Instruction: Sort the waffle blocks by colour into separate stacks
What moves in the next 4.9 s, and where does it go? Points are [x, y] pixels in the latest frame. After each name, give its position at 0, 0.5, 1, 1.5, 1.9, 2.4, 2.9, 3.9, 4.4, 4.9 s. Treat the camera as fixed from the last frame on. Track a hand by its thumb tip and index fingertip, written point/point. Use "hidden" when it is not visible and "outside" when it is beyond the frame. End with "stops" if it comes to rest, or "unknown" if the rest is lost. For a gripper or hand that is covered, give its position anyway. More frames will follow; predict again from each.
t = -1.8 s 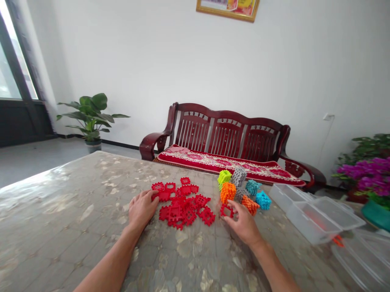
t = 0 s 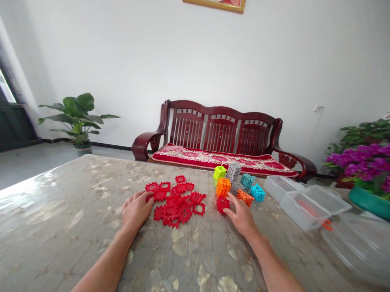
red square waffle block: [199, 208] [199, 208] [199, 208] [199, 208] [203, 210] [218, 200] [202, 216] [224, 203] stops
right hand: [226, 208]/[227, 193] [228, 211]/[227, 195] [227, 212]/[224, 199] [202, 215]/[202, 203] [207, 214]/[206, 203] [221, 205]/[221, 195] [209, 213]/[203, 210] [227, 207]/[226, 191] [227, 207]/[224, 195] [201, 206]/[200, 194]

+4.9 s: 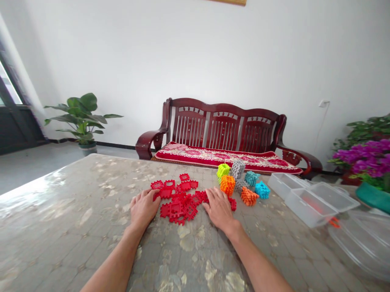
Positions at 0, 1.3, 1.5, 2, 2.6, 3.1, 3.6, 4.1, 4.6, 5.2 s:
red square waffle block: [204, 196] [206, 217] [206, 217] [229, 201] stops
red square waffle block: hidden hidden hidden hidden hidden [196, 200] [196, 199] [197, 202] [200, 205] [202, 214]
right hand: [206, 204]/[205, 191] [207, 224]/[205, 205] [209, 223]/[206, 205] [234, 203]/[233, 188] [233, 209]/[230, 190] [233, 209]/[229, 191] [202, 208]/[194, 192] [201, 208]/[193, 191] [206, 212]/[197, 196] [205, 220]/[202, 206]

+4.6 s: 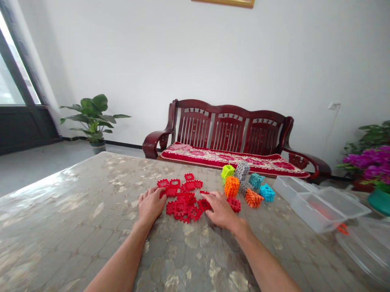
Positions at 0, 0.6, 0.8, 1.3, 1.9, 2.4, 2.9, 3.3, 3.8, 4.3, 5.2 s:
red square waffle block: [204, 205] [205, 214] [206, 214] [212, 211] [219, 196] [214, 203] [206, 210] [197, 227] [205, 210] [207, 211] [233, 201]
right hand: [209, 212]/[201, 196] [209, 220]/[206, 206] [208, 220]/[204, 206] [215, 215]/[212, 199] [226, 202]/[220, 197] [217, 206]/[211, 204] [212, 211]/[206, 200] [201, 227]/[200, 206] [208, 214]/[203, 206] [208, 215]/[207, 198] [236, 203]/[236, 187]

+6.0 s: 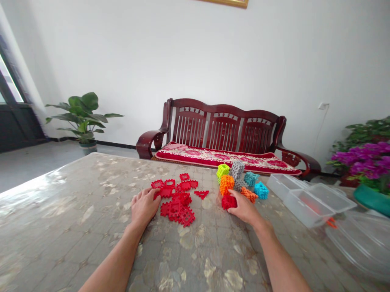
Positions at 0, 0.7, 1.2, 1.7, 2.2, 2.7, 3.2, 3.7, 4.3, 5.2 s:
red triangular waffle block: [202, 194] [202, 194] [198, 197] [198, 200] [199, 203] [202, 201] [200, 199] [197, 197] [199, 198] [203, 201]
red square waffle block: hidden hidden [187, 218] [187, 218] [187, 218] [187, 218] [188, 219] [194, 212] [200, 205] [228, 200]
right hand: [231, 209]/[228, 190] [212, 203]/[205, 195] [202, 199]/[199, 199] [197, 198]/[190, 185] [205, 208]/[198, 203] [208, 218]/[202, 210] [192, 209]/[189, 200] [199, 198]/[195, 191] [198, 211]/[202, 195] [232, 207]/[229, 188]

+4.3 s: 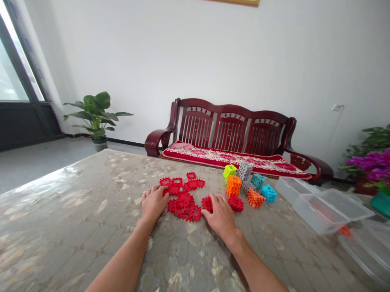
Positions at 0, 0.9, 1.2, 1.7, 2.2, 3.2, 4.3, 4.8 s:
red triangular waffle block: [206, 196] [215, 199] stops
red square waffle block: [207, 204] [235, 200] [235, 201] [235, 201] [237, 202] [237, 202] hidden hidden
red square waffle block: [194, 213] [194, 213] [194, 213] [194, 213] [194, 213] [208, 205] [234, 202] [233, 200]
right hand: [205, 210]/[209, 195] [239, 208]/[236, 189] [236, 210]/[236, 190] [236, 210]/[233, 192] [215, 210]/[212, 202] [209, 212]/[208, 194] [237, 210]/[237, 190] [236, 210]/[234, 191]

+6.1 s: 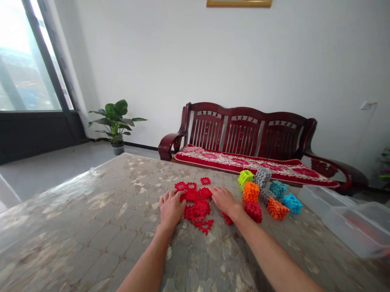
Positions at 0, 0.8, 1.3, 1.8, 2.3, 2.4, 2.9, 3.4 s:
red square waffle block: [207, 193] [223, 204] [220, 205] [253, 208] [252, 207] stops
right hand: [213, 197]/[208, 192] [224, 197]/[223, 193] [220, 210]/[218, 198] [256, 214]/[254, 197] [258, 219]/[254, 198] [257, 219]/[254, 198] [252, 213]/[261, 196] [250, 208]/[258, 197]

